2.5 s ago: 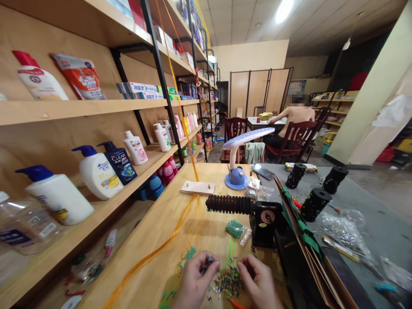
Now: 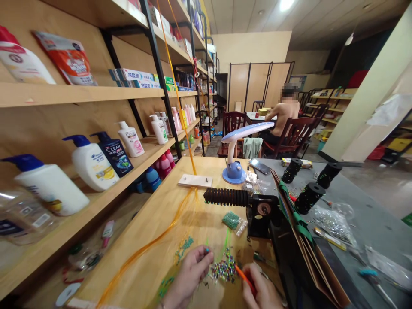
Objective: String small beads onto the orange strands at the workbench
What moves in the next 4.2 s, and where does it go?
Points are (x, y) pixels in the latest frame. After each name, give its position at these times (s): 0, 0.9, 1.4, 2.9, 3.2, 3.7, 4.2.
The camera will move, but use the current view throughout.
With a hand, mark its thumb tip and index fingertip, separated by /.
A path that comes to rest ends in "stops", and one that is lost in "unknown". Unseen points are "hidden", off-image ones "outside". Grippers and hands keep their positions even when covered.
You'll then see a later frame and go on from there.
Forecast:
orange-handled pointed tool: (243, 276) (228, 268) (227, 267) (226, 265) (226, 266) (228, 267) (230, 268)
small beaded piece: (207, 251) (211, 253) (212, 254) (214, 256) stops
left hand: (216, 251)/(212, 259) (222, 255)/(217, 261) (221, 254)/(217, 262) (223, 256)/(218, 265) stops
right hand: (243, 279)/(239, 281) (224, 270)/(218, 267) (226, 273)/(219, 269) (227, 268)/(222, 273) (227, 270)/(222, 274) (228, 270)/(222, 275) (232, 269)/(225, 274)

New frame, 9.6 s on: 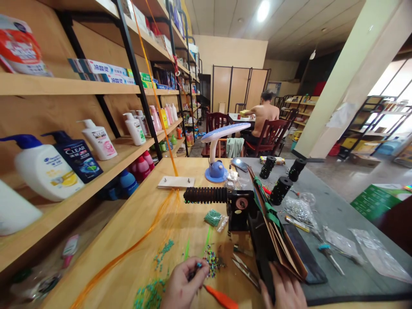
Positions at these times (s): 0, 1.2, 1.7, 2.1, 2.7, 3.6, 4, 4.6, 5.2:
small dark green tool: (239, 250) (239, 250) (239, 250) (239, 250) (231, 250) (218, 261) stops
small beaded piece: (198, 266) (196, 261) (196, 261) (195, 260) (198, 252) (201, 258) stops
left hand: (211, 263)/(209, 270) (207, 259)/(206, 268) (210, 259)/(207, 268) (208, 259)/(205, 265) (211, 253)/(209, 258) stops

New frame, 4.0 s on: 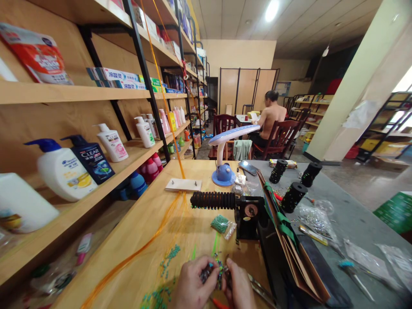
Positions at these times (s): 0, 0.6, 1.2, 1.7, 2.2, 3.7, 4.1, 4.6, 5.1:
small beaded piece: (208, 270) (207, 269) (207, 267) hidden hidden (199, 261) (200, 265) (201, 268) (199, 268)
right hand: (221, 257)/(220, 284) (225, 253)/(223, 286) (227, 251)/(223, 286) unknown

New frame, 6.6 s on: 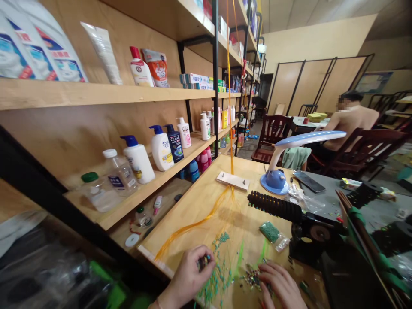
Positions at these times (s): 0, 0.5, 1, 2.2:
small beaded piece: (205, 260) (183, 270) (176, 276) (177, 270)
left hand: (212, 261)/(214, 268) (191, 268)/(191, 276) (183, 274)/(181, 286) (188, 279)/(186, 279)

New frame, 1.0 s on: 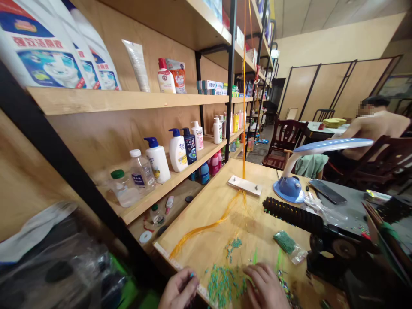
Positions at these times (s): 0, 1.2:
left hand: (198, 275)/(195, 287) (202, 280)/(201, 281)
right hand: (251, 278)/(241, 271) (220, 238)/(221, 242)

